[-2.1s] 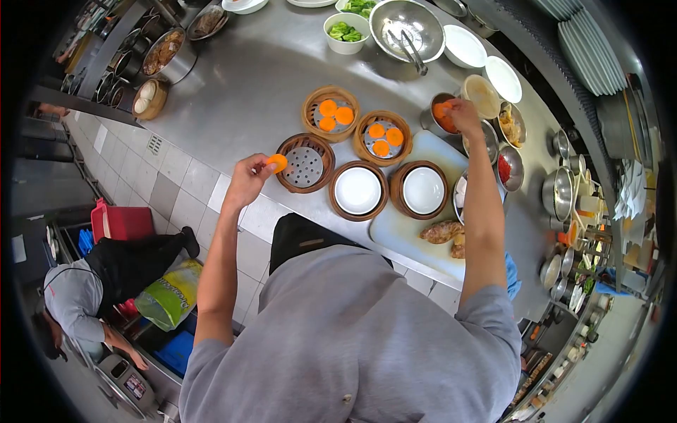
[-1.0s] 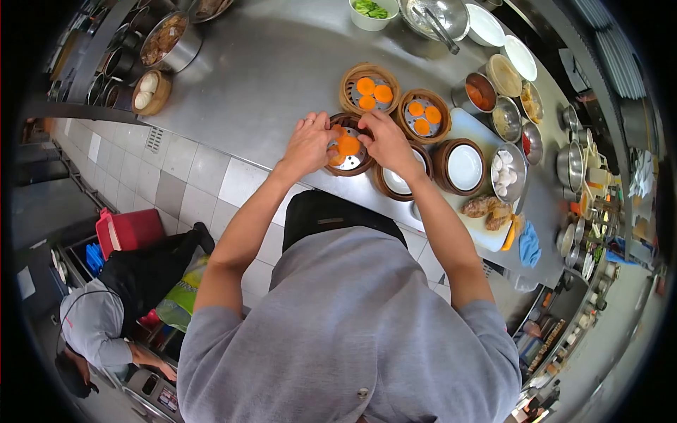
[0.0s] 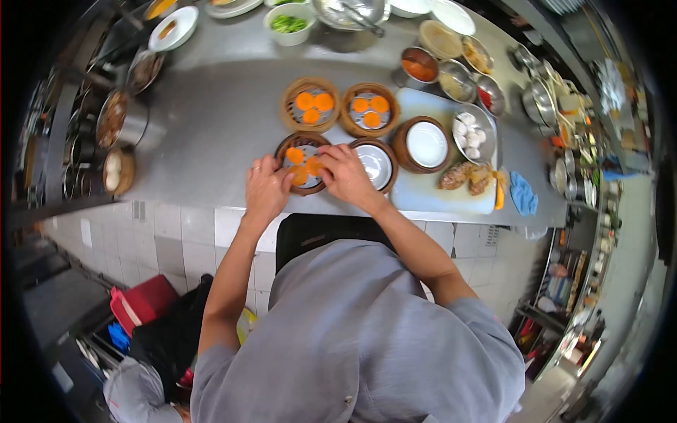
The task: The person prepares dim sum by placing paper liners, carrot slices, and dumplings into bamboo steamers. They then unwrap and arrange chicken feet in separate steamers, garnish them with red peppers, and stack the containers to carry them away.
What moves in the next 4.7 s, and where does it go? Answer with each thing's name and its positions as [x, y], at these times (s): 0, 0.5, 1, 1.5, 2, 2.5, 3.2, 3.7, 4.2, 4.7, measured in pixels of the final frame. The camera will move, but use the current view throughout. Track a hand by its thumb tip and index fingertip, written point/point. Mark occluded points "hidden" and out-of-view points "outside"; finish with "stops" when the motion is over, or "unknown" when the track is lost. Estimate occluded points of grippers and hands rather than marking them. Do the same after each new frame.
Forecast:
white dumpling: hidden hidden hidden hidden hidden [468, 128] [366, 102] stops
white dumpling: hidden hidden [467, 124] [481, 123] hidden hidden [382, 100] [379, 97] [382, 102] [379, 104]
left hand: [290, 177]/[287, 170] [301, 160]/[301, 149] [454, 130]/[456, 116] [458, 125]/[467, 120] [460, 127]/[468, 119] [470, 138]/[472, 119] [366, 111]/[369, 94] [361, 107]/[375, 89] stops
right hand: [324, 172]/[320, 161] [465, 140]/[469, 129] [469, 135]/[475, 125] [483, 137]/[485, 126] [489, 126]/[491, 119] [476, 115]/[464, 119] [386, 110]/[382, 96] [388, 107]/[380, 91] [390, 111]/[379, 97] [383, 118]/[378, 96]

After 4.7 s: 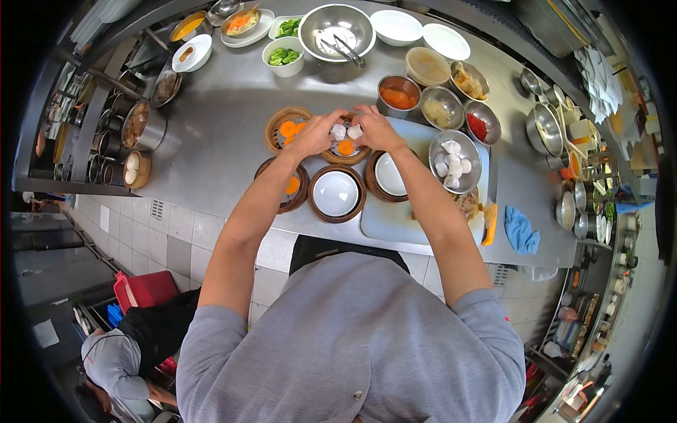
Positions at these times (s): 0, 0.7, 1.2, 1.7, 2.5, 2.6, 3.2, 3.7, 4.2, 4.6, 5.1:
white dumpling: hidden [446, 144] [345, 145] stops
white dumpling: hidden hidden hidden hidden hidden hidden [416, 147] [281, 134] [289, 139] stops
white dumpling: hidden hidden hidden hidden [460, 166] [461, 164] [428, 156] [309, 121] [300, 130] stops
left hand: [332, 136]/[346, 114] [330, 128]/[329, 113] [346, 151]/[343, 142] [341, 153]/[339, 146] [446, 180]/[446, 168] [442, 180]/[444, 170] [420, 152]/[418, 139] [289, 137]/[282, 129] [296, 144]/[281, 139] [295, 139]/[278, 131] [397, 144]/[394, 130]
right hand: [357, 146]/[352, 125] [444, 150]/[452, 136] [349, 153]/[350, 138] [365, 144]/[363, 140] [457, 171]/[457, 159] [464, 170]/[464, 160] [428, 143]/[421, 143] [304, 128]/[305, 116] [304, 135]/[297, 122] [336, 131]/[331, 114] [454, 158]/[456, 148]

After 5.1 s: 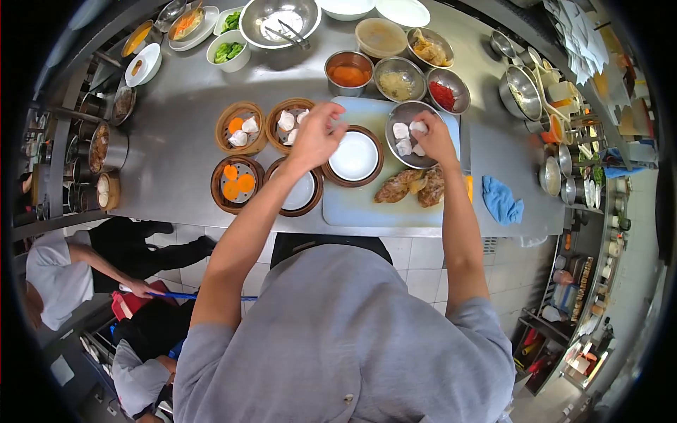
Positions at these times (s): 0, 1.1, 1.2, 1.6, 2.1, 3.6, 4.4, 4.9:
white dumpling: [418, 128] [338, 159] [332, 160] [236, 123] [237, 121] [233, 125] stops
white dumpling: hidden hidden hidden hidden hidden [344, 146] [225, 195] [227, 193]
white dumpling: hidden hidden hidden hidden hidden [360, 148] [254, 175] [246, 180]
left hand: [344, 127]/[340, 112] [301, 165]/[299, 154] [312, 168]/[309, 156] [242, 125]/[237, 119] [232, 119]/[229, 117] [352, 147]/[355, 137] [231, 197]/[217, 202] [231, 200]/[216, 195]
right hand: [417, 132]/[417, 121] [339, 171]/[334, 152] [331, 170]/[326, 149] [329, 155]/[331, 130] [404, 153]/[410, 135] [348, 158]/[344, 140] [251, 187]/[242, 176] [247, 185]/[237, 173]

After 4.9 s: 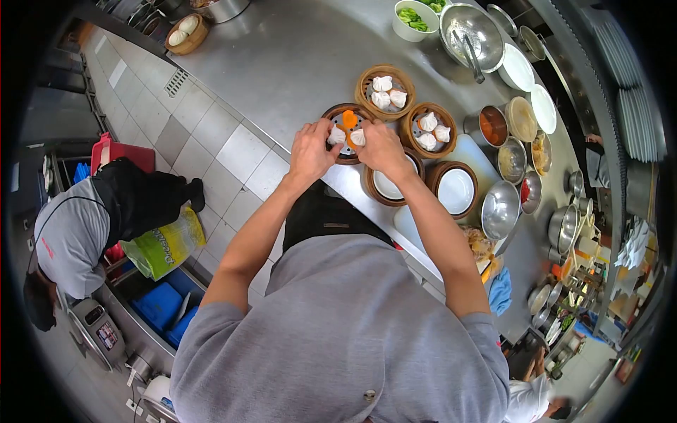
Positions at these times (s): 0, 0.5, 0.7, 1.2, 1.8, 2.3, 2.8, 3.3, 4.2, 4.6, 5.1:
white dumpling: hidden hidden hidden [371, 127] [354, 116] [350, 122] stops
knife with orange handle: [501, 252] [501, 252] [501, 252] [501, 252] [501, 252] [501, 252] [501, 252] [501, 252] [507, 266] [502, 261] [493, 270]
clear plastic bag: [480, 249] [480, 249] [480, 249] [480, 249] [480, 249] [480, 249] [480, 249] [480, 249] [491, 260] [494, 260] [497, 255]
portion of brown chicken feet: [480, 250] [480, 250] [480, 250] [480, 250] [480, 250] [480, 250] [480, 250] [480, 250] [490, 262] [492, 262] [496, 257]
left hand: [339, 146]/[331, 130] [335, 145]/[334, 125] [337, 145]/[336, 125] [339, 138]/[336, 112] [339, 121]/[341, 116] [338, 119]/[338, 116] [368, 125]/[367, 123] [484, 271]/[496, 268] [512, 263]/[512, 255] [519, 264]/[517, 258] [523, 257]/[521, 253]
right hand: [364, 146]/[362, 128] [364, 148]/[359, 129] [361, 150]/[360, 132] [365, 125]/[363, 119] [352, 120]/[351, 109] [358, 121]/[351, 108] [414, 167]/[417, 161] [492, 280]/[502, 279] [497, 286]/[503, 278] [492, 282]/[501, 273] [485, 292]/[493, 280]

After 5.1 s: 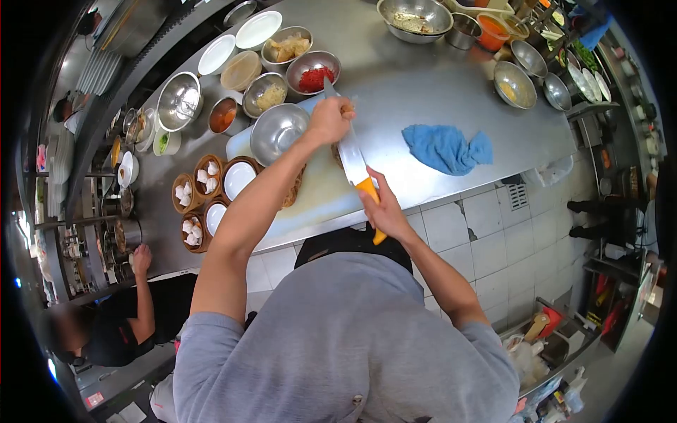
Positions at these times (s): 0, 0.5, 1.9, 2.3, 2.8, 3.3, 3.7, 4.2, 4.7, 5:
knife with orange handle: [354, 164] [356, 185] [390, 138] stops
clear plastic bag: [338, 150] [344, 140] [225, 188] [239, 177] [241, 179] [230, 179] [229, 175] [228, 169] [229, 163] [228, 155]
portion of brown chicken feet: [338, 153] [345, 141] [230, 197] [239, 177] [242, 181] [230, 187] [230, 190] [235, 184] stops
left hand: [353, 115]/[346, 116] [339, 108]/[332, 115] [189, 169]/[193, 169] [213, 199]/[215, 193] [223, 194]/[225, 192] [199, 189]/[202, 192] [199, 176]/[200, 175] [218, 195]/[205, 181] [214, 174]/[218, 172] [215, 167]/[217, 168]
right hand: [362, 193]/[366, 170] [367, 209]/[369, 187] [240, 204]/[245, 191] [243, 168]/[246, 158] [239, 171]/[239, 168] [225, 162]/[226, 160] [228, 173]/[228, 165] [219, 161]/[222, 168] [214, 161]/[214, 166] [213, 150]/[214, 155]

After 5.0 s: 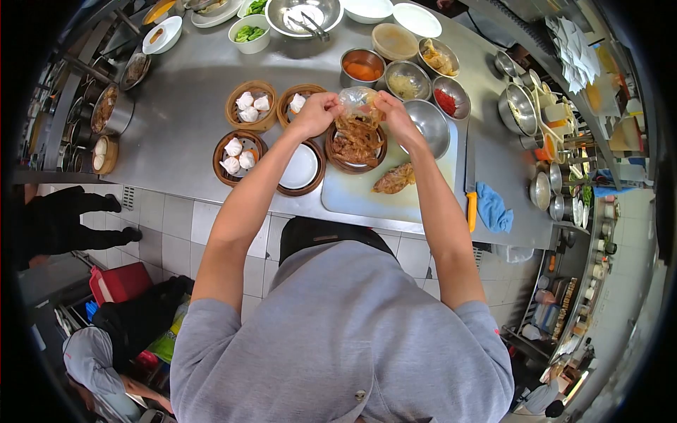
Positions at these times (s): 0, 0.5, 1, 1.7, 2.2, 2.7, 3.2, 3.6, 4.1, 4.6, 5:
clear plastic bag: [358, 108] [357, 115] [402, 120] [412, 136] [434, 152] [479, 173] [550, 214] hidden hidden hidden hidden
portion of brown chicken feet: [355, 141] [355, 143] [355, 143] [366, 143] [361, 143] [370, 141] [357, 142] stops
bagged chicken feet: [395, 179] [395, 179] [395, 179] [395, 179] [395, 179] [395, 179] [395, 179] [395, 179] [395, 179] [395, 179] [404, 168]
left hand: [342, 109]/[342, 112] [344, 117]/[344, 116] [336, 128]/[337, 124] [361, 163]/[368, 120] [354, 142]/[356, 103] [372, 148]/[379, 129] [447, 215]/[457, 206] [481, 204]/[493, 195] [485, 211]/[494, 208] [478, 189]/[482, 183] [408, 183]/[412, 175]
right hand: [375, 98]/[364, 101] [358, 115]/[356, 107] [412, 115]/[406, 102] [423, 134]/[422, 120] [449, 154]/[444, 137] [492, 184]/[491, 171] [557, 229]/[560, 220] [580, 255]/[578, 249] [491, 217]/[497, 212] [507, 205]/[512, 204] [470, 210]/[483, 202]

